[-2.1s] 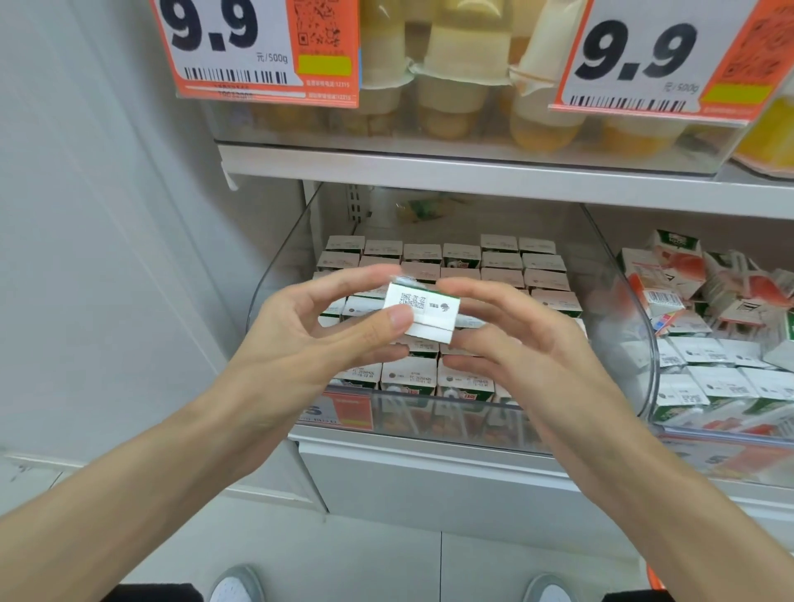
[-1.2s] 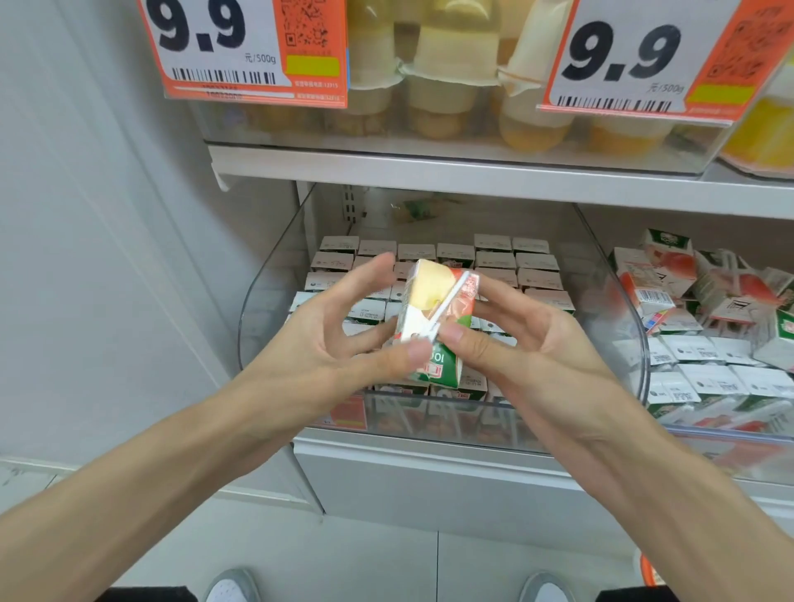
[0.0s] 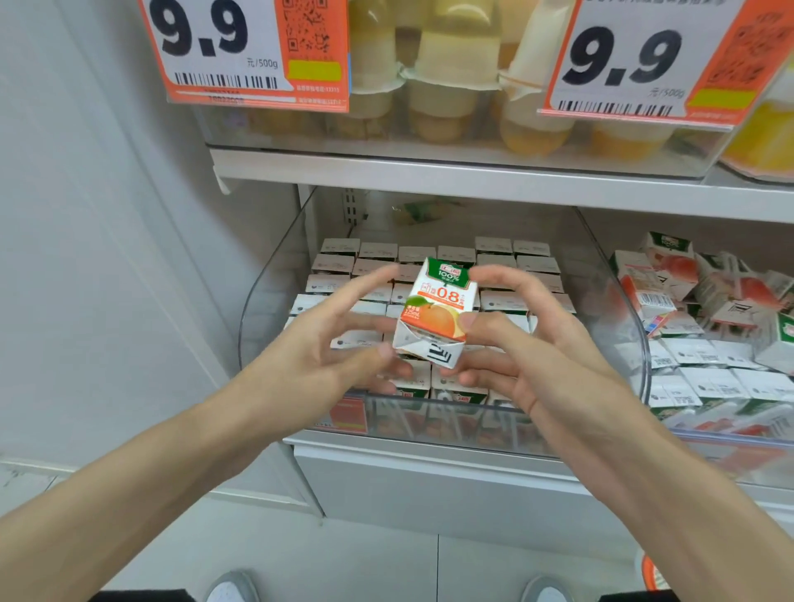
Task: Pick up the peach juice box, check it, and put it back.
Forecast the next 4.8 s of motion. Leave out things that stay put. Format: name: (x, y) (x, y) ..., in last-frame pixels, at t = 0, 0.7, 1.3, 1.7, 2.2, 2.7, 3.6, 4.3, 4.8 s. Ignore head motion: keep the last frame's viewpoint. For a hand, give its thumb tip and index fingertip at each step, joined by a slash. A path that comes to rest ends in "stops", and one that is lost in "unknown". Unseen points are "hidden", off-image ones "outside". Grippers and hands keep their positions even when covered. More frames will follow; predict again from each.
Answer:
juice box with peach-coloured fruit and 0.8 label: (437, 312) (420, 319) (413, 330) (416, 321) (421, 328) (415, 321) (427, 337) (427, 321) (488, 310)
left hand: (396, 347)/(409, 273) (386, 323)/(399, 291) (402, 343)/(416, 309) (396, 346)/(401, 307) (394, 372)/(397, 320) (388, 313)/(403, 303) (425, 330)/(407, 317) (438, 378)/(423, 298) (482, 328)/(480, 281)
right hand: (452, 319)/(468, 269) (441, 340)/(437, 308) (431, 347)/(431, 296) (435, 342)/(434, 311) (427, 363)/(428, 309) (440, 327)/(428, 316) (453, 304)/(431, 301) (421, 373)/(435, 306) (574, 322)/(528, 291)

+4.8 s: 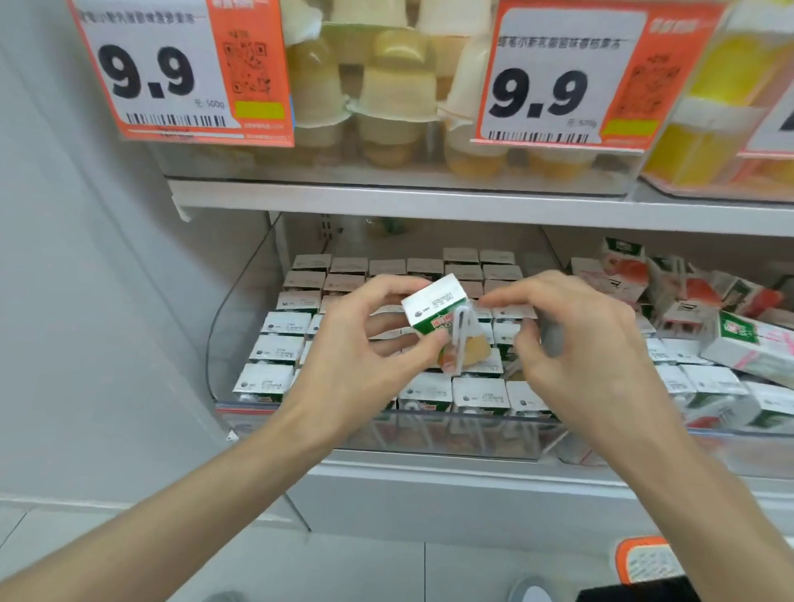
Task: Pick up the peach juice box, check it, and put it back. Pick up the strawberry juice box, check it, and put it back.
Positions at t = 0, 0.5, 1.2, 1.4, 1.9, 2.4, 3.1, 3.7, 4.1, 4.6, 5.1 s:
juice box with peach-coloured fruit and 0.8 label: (447, 323) (549, 334) (560, 335) (564, 343) (549, 361) (541, 369) stops
juice box with red fruit picture: (486, 362) (486, 362) (486, 362) (486, 362) (486, 362) (486, 362) (489, 339) (397, 352) (396, 346) (387, 348) (371, 345)
left hand: (443, 340)/(439, 295) (532, 335)/(527, 298) (535, 334)/(543, 302) (539, 347)/(544, 318) (530, 372)/(534, 336) (473, 371)/(475, 346) (480, 350)/(487, 320) (369, 345)/(389, 328) (360, 340)/(387, 336) (353, 341)/(374, 332) (348, 347)/(383, 321)
right hand: (531, 330)/(485, 303) (607, 308)/(565, 290) (577, 310)/(564, 285) (576, 309)/(563, 284) (579, 311)/(562, 288) (554, 330)/(543, 294) (495, 343)/(493, 308) (424, 307)/(432, 299) (421, 328)/(424, 326) (414, 360)/(418, 351) (385, 384)/(387, 345)

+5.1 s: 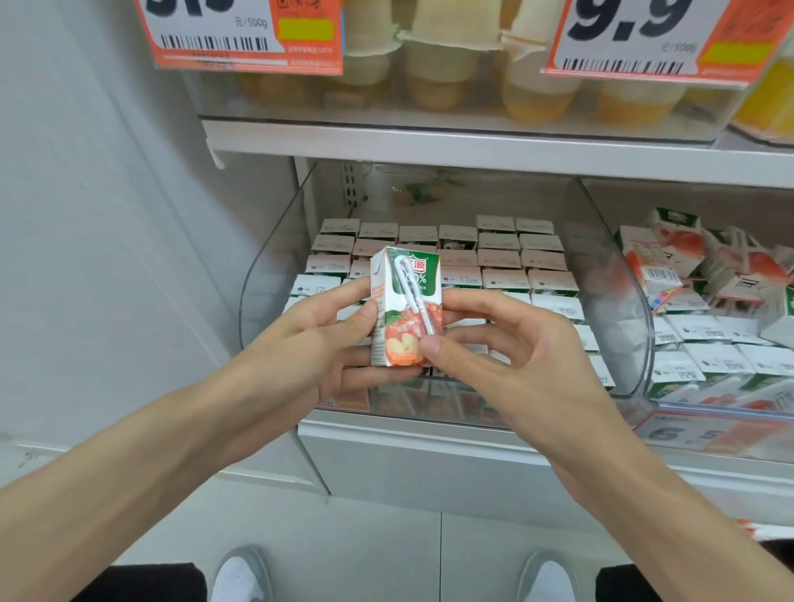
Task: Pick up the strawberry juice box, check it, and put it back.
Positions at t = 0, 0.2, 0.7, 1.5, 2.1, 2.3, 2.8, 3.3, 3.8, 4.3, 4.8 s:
juice box with red fruit picture: (407, 307) (410, 306) (417, 313) (418, 299) (408, 303) (420, 298) (414, 304) (402, 314) (414, 308) (430, 302) (422, 297)
left hand: (382, 308)/(419, 283) (399, 308)/(419, 289) (397, 316)/(417, 295) (389, 298)/(405, 280) (397, 300)/(427, 294) (396, 310)/(412, 281) (394, 308)/(407, 299) (393, 277)/(394, 294) (379, 295)/(405, 296) (389, 298)/(406, 281) (397, 303)/(413, 292)
right hand: (423, 346)/(426, 305) (427, 328)/(423, 298) (442, 325)/(441, 301) (452, 319)/(445, 307) (431, 336)/(441, 296) (437, 332)/(437, 308) (435, 340)/(432, 301) (446, 303)/(440, 265) (468, 282)/(438, 276) (467, 282)/(443, 263) (470, 308)/(436, 279)

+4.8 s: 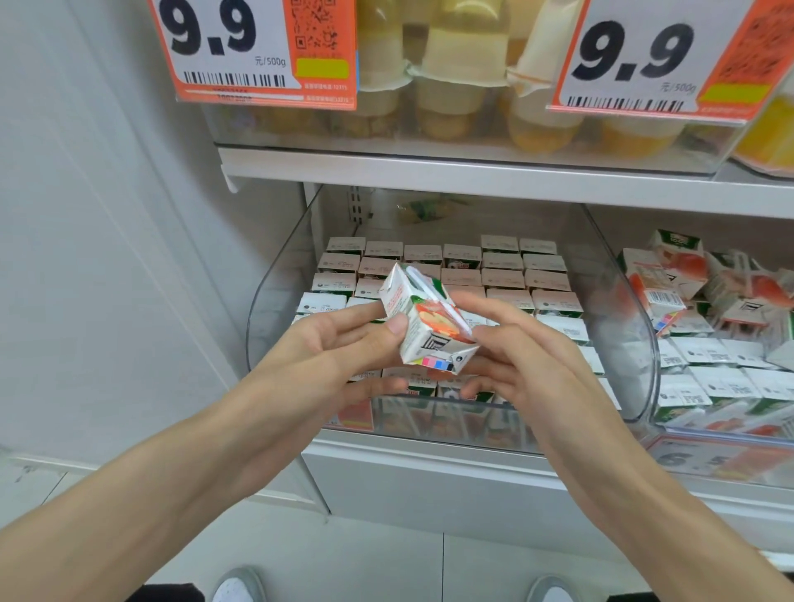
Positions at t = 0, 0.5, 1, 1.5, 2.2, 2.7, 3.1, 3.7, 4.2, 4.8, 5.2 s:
juice box with red fruit picture: (428, 319) (417, 322) (425, 333) (424, 328) (429, 325) (428, 333) (425, 336) (446, 331) (446, 325) (432, 324) (415, 323)
left hand: (404, 326)/(419, 314) (410, 322)/(403, 294) (423, 377)/(418, 306) (417, 344)/(414, 289) (407, 328)/(425, 306) (408, 321)/(422, 310) (405, 322)/(416, 318) (412, 329)/(429, 274) (406, 311)/(431, 278) (405, 326)/(424, 282) (402, 321)/(391, 268)
right hand: (476, 331)/(442, 301) (457, 328)/(411, 328) (442, 356)/(437, 308) (449, 337)/(439, 302) (439, 347)/(431, 301) (438, 345)/(429, 323) (436, 353)/(440, 304) (481, 310)/(450, 288) (487, 292)/(430, 319) (429, 339)/(423, 315) (425, 353)/(413, 343)

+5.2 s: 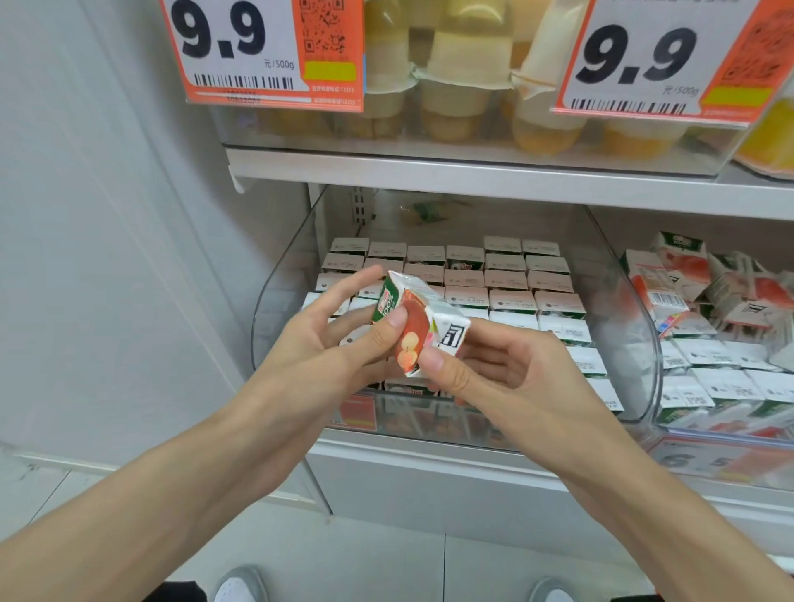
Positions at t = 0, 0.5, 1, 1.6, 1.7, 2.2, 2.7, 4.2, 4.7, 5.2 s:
juice box with red fruit picture: (419, 323) (407, 333) (413, 331) (433, 342) (437, 324) (428, 319) (438, 309) (506, 314) (548, 328) (521, 348)
left hand: (406, 320)/(395, 268) (413, 340)/(389, 290) (430, 372)/(418, 312) (441, 373)/(448, 323) (444, 401)/(444, 280) (412, 361)/(409, 317) (391, 308)/(389, 254) (503, 336)/(502, 278) (538, 322)/(541, 282) (469, 353)/(479, 314)
right hand: (429, 353)/(417, 343) (437, 332)/(414, 325) (428, 371)/(428, 315) (461, 315)/(444, 317) (456, 320)/(456, 286) (439, 351)/(429, 300) (465, 321)/(479, 255) (533, 327)/(517, 274) (566, 321)/(561, 289) (534, 357)/(523, 325)

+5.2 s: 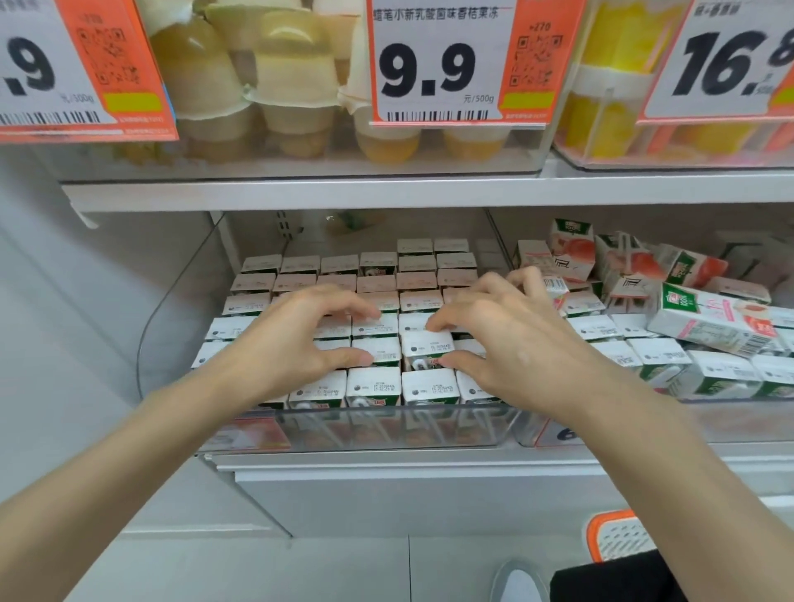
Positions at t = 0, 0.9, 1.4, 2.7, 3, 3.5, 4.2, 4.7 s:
juice box with red fruit picture: (377, 350) (377, 350) (378, 349) (295, 330) (304, 335) (315, 332) stops
left hand: (375, 358)/(383, 319) (362, 363)/(360, 330) (364, 388)/(363, 368) (256, 340)/(293, 320) (265, 340)/(306, 323) (278, 332)/(316, 320) stops
right hand: (436, 354)/(426, 324) (376, 360)/(381, 327) (373, 356)/(378, 326) (312, 333)/(323, 326) (323, 340)/(332, 338) (336, 337)/(345, 349) (340, 334)/(341, 329) (341, 338)/(337, 328)

